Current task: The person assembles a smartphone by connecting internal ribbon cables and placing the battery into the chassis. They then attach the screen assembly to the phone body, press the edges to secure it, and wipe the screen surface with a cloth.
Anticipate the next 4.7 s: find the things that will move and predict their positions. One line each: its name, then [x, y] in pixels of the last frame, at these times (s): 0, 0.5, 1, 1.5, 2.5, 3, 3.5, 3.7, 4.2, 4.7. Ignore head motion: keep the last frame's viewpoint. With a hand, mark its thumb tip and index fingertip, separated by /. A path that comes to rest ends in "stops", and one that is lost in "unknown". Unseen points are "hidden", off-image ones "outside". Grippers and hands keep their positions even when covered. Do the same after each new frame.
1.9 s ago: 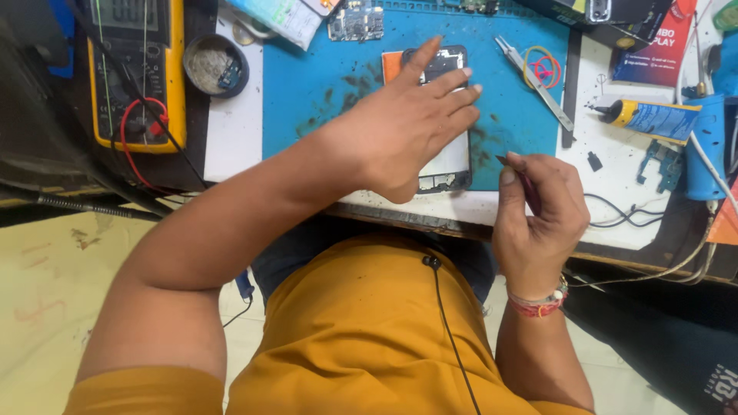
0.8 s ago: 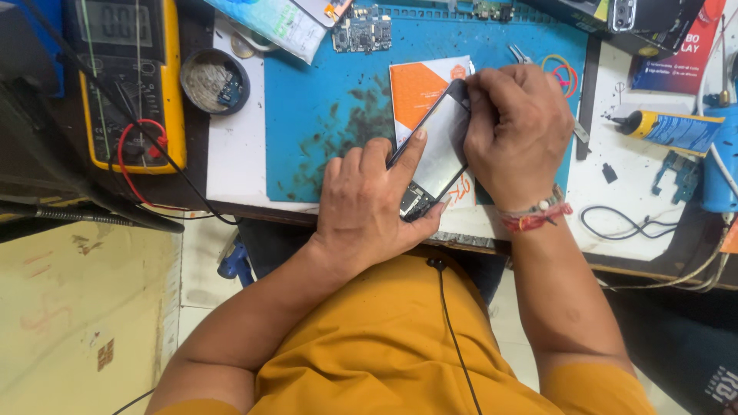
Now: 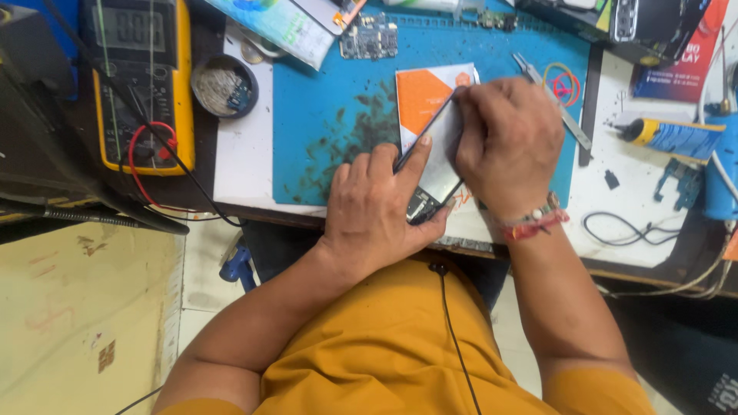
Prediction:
smartphone with printed screen film: [441, 157] [445, 162] [445, 161] [449, 156] [452, 157] [449, 160] [451, 154] [458, 149] [463, 137] [468, 137]
left hand: [443, 213]/[427, 139] [446, 221]/[418, 139] [441, 221]/[412, 146] [440, 222]/[409, 148] [442, 223]/[410, 153] [446, 227]/[408, 154] [449, 236]/[405, 154] [455, 235]/[409, 146] [421, 217]/[435, 130] [429, 213]/[445, 129]
right hand: [469, 106]/[464, 103] [465, 113]/[466, 112] [468, 130]/[464, 125] [449, 149]/[443, 140] [459, 156]/[452, 141] [460, 151]/[451, 131] [451, 153]/[446, 140] [438, 176]/[429, 159] [434, 185]/[427, 173] [440, 171]/[438, 159]

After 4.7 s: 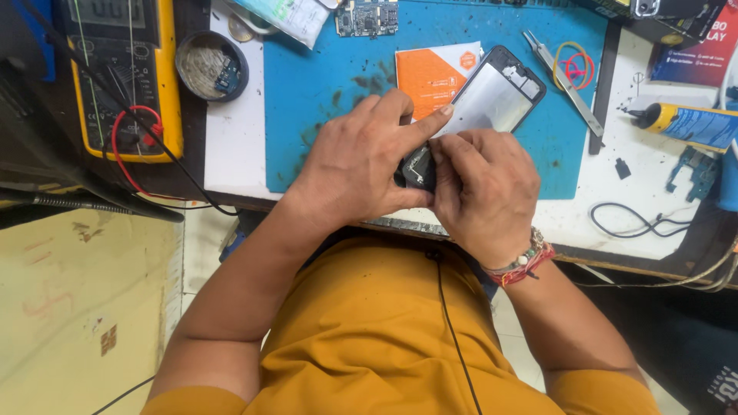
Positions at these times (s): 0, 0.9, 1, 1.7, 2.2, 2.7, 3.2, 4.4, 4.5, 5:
pink utility knife: hidden hidden hidden hidden hidden hidden [478, 199] [497, 171] [518, 169] [632, 157]
left hand: [431, 201]/[448, 112] [419, 197]/[450, 111] [428, 194]/[448, 113] [425, 197]/[447, 109] [419, 198]/[443, 113] [418, 195]/[451, 111] [410, 190]/[444, 112] [431, 198]/[442, 105] [435, 200]/[436, 102] [456, 200]/[429, 136]
right hand: [442, 156]/[440, 144] [437, 173]/[431, 161] [441, 163]/[437, 153] [436, 169]/[427, 156] [431, 179]/[422, 163] [437, 189]/[418, 172] [430, 182]/[420, 164] [444, 189]/[431, 175] [471, 166]/[455, 152] [510, 159]/[500, 118]

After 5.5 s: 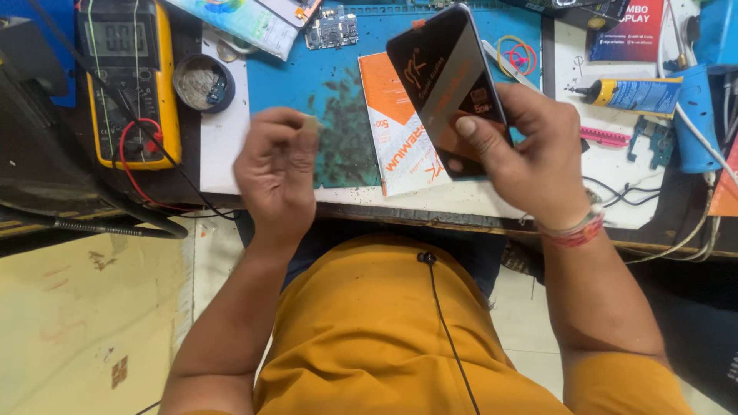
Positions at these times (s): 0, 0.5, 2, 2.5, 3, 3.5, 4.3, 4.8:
smartphone with printed screen film: [450, 92] [398, 153] [387, 156] [385, 157] [383, 155] stops
left hand: [317, 134]/[316, 136] [391, 154]/[396, 135] [297, 127]/[410, 120] [294, 126]/[417, 138] [292, 126]/[410, 123] [287, 127]/[409, 136] [277, 136]/[410, 140] [284, 141]/[407, 132]
right hand: [464, 127]/[470, 103] [430, 174]/[450, 146] [388, 267]/[391, 190] [445, 247]/[466, 185] [380, 282]/[384, 232] [397, 280]/[407, 234] [393, 281]/[400, 237] [381, 273]/[392, 215]

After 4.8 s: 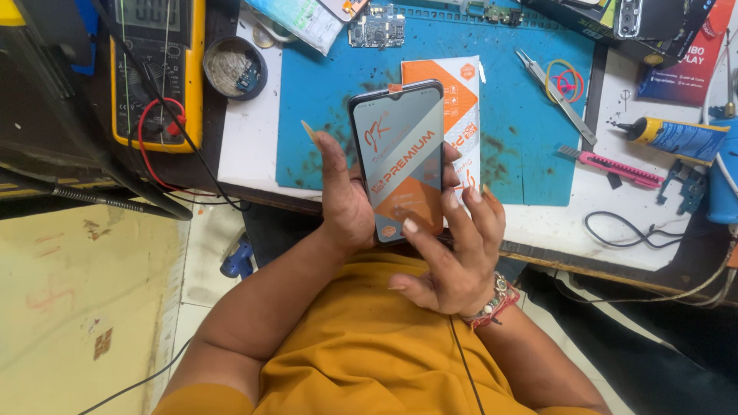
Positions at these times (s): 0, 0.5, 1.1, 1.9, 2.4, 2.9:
smartphone with printed screen film: [400, 163] [398, 168] [389, 162] [379, 160] [382, 161] [386, 163]
left hand: [305, 135]/[432, 139] [307, 141]/[426, 141] [298, 140]/[418, 131] [282, 135]/[418, 152] [287, 138]/[412, 144] [290, 143]/[410, 130]
right hand: [389, 282]/[406, 223] [394, 261]/[425, 192] [382, 276]/[404, 209] [406, 300]/[413, 250] [393, 268]/[424, 204] [403, 265]/[436, 205]

